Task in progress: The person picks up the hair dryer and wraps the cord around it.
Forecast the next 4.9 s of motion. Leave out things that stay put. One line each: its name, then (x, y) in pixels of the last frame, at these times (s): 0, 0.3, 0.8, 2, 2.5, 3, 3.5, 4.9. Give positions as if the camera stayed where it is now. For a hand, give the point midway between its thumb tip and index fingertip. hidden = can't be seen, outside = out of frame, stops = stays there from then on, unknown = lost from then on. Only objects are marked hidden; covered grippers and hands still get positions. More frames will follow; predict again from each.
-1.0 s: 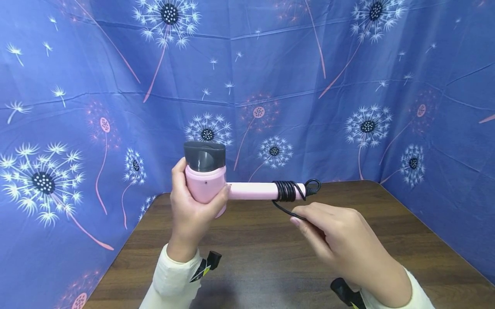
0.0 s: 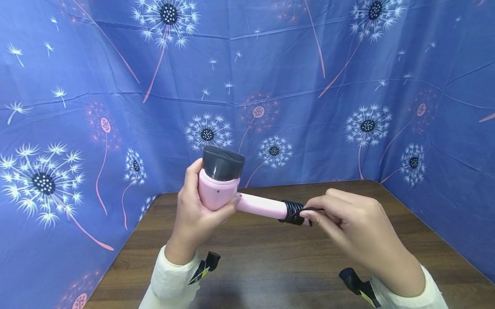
pink hair dryer with black cord: (243, 202) (243, 202) (243, 207) (240, 211) (238, 207) (236, 206) (235, 207) (233, 199)
left hand: (229, 181) (229, 181) (231, 183) (228, 187) (222, 183) (220, 182) (219, 184) (214, 177)
right hand: (310, 218) (315, 214) (313, 214) (314, 210) (320, 207) (317, 205) (316, 203) (295, 214)

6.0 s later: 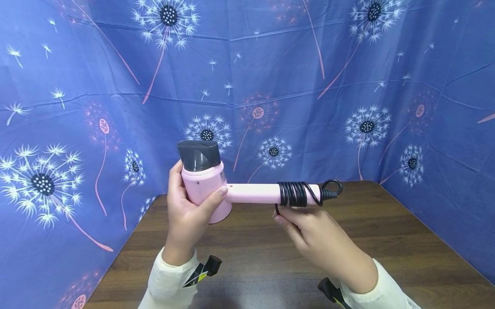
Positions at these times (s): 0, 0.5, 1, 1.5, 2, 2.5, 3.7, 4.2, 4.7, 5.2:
pink hair dryer with black cord: (231, 192) (231, 191) (231, 190) (235, 192) (240, 199) (244, 205) (247, 212) (248, 211) (244, 209) (243, 211)
left hand: (213, 173) (212, 172) (212, 171) (217, 174) (225, 179) (233, 184) (237, 191) (238, 191) (236, 186) (235, 186)
right hand: (282, 222) (283, 229) (285, 228) (288, 226) (294, 223) (297, 223) (291, 217) (292, 214) (271, 227) (273, 226)

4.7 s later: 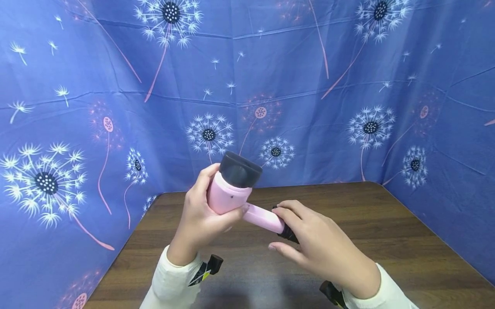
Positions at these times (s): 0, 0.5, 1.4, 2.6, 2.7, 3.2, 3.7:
pink hair dryer with black cord: (248, 212) (247, 214) (333, 188) (344, 197) stops
right hand: (277, 230) (278, 230) (349, 212) (358, 215) (357, 216) (355, 218) (355, 212)

